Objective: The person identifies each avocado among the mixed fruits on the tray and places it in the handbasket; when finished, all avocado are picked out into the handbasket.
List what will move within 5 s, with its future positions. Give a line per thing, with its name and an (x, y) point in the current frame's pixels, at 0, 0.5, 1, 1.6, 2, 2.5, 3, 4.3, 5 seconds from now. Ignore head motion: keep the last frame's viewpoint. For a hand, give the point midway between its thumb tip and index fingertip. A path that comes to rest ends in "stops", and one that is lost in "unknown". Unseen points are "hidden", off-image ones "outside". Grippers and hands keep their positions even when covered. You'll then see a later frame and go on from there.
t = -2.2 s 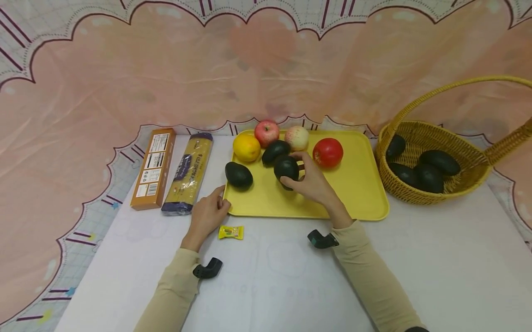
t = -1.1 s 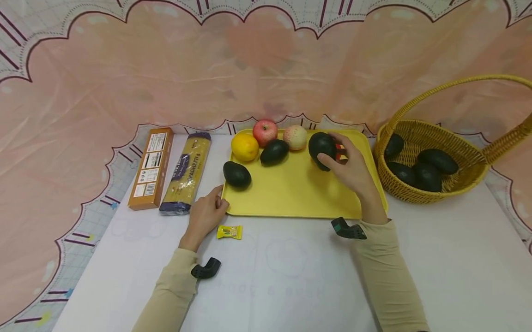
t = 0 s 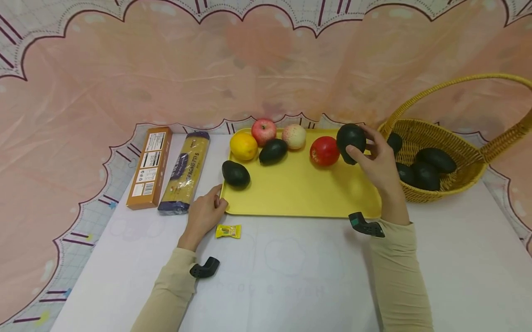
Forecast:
dark green avocado: (351, 143) (365, 142) (379, 143) (385, 143) (390, 145) (400, 147) (405, 146) (417, 148) (416, 151)
right hand: (347, 137) (363, 135) (377, 136) (384, 136) (389, 139) (397, 139) (405, 139) (417, 140) (414, 143)

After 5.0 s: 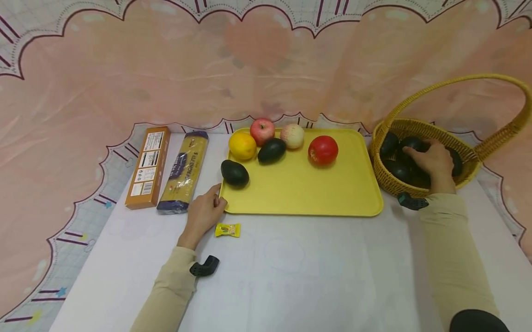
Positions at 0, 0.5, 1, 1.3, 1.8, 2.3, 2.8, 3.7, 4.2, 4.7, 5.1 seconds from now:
dark green avocado: (234, 173) (234, 173) (234, 173) (234, 173) (234, 173) (234, 173) (234, 173) (232, 174) (241, 171) (263, 169) (283, 168)
right hand: (410, 142) (415, 138) (407, 139) (387, 141) (331, 153) (283, 168) (253, 175) (226, 175) (235, 172) (254, 169) (275, 169)

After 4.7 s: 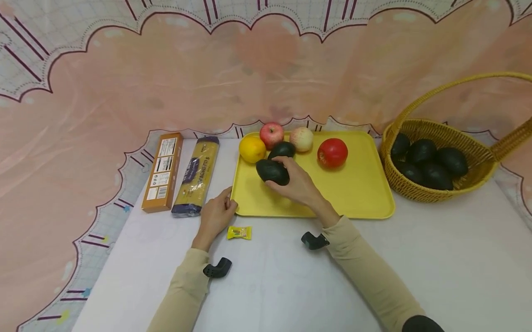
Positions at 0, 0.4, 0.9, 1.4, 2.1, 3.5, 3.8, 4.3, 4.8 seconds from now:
dark green avocado: (273, 172) (293, 171) (318, 168) (343, 162) (382, 163) (431, 175) (432, 175) (428, 177) (427, 177)
right hand: (264, 172) (285, 172) (309, 169) (334, 162) (373, 162) (424, 170) (426, 173) (418, 177) (414, 178)

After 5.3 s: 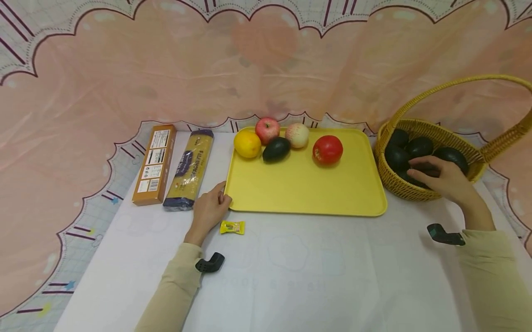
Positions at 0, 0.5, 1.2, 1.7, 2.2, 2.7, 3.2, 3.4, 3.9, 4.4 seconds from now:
right hand: (403, 169) (377, 168) (338, 166) (310, 164) (286, 160) (271, 154) (269, 150) (269, 150) (270, 150) (276, 152)

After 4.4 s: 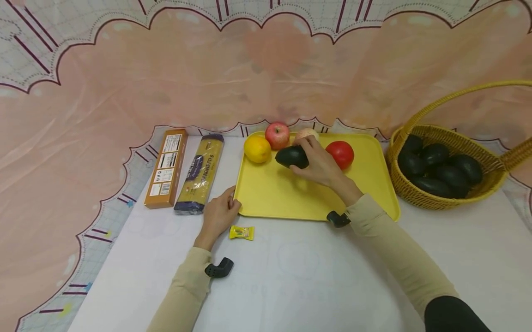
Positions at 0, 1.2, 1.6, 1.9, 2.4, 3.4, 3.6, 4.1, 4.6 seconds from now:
dark green avocado: (293, 158) (332, 157) (348, 156) (361, 158) (386, 159) (441, 161) stops
right hand: (286, 157) (326, 157) (344, 155) (356, 155) (380, 156) (436, 157) stops

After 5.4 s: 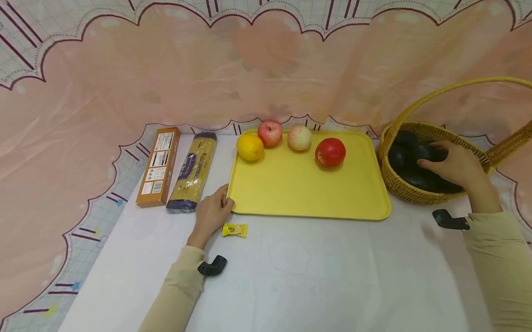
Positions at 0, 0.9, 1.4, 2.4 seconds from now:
right hand: (418, 153) (425, 150) (425, 153) (431, 151)

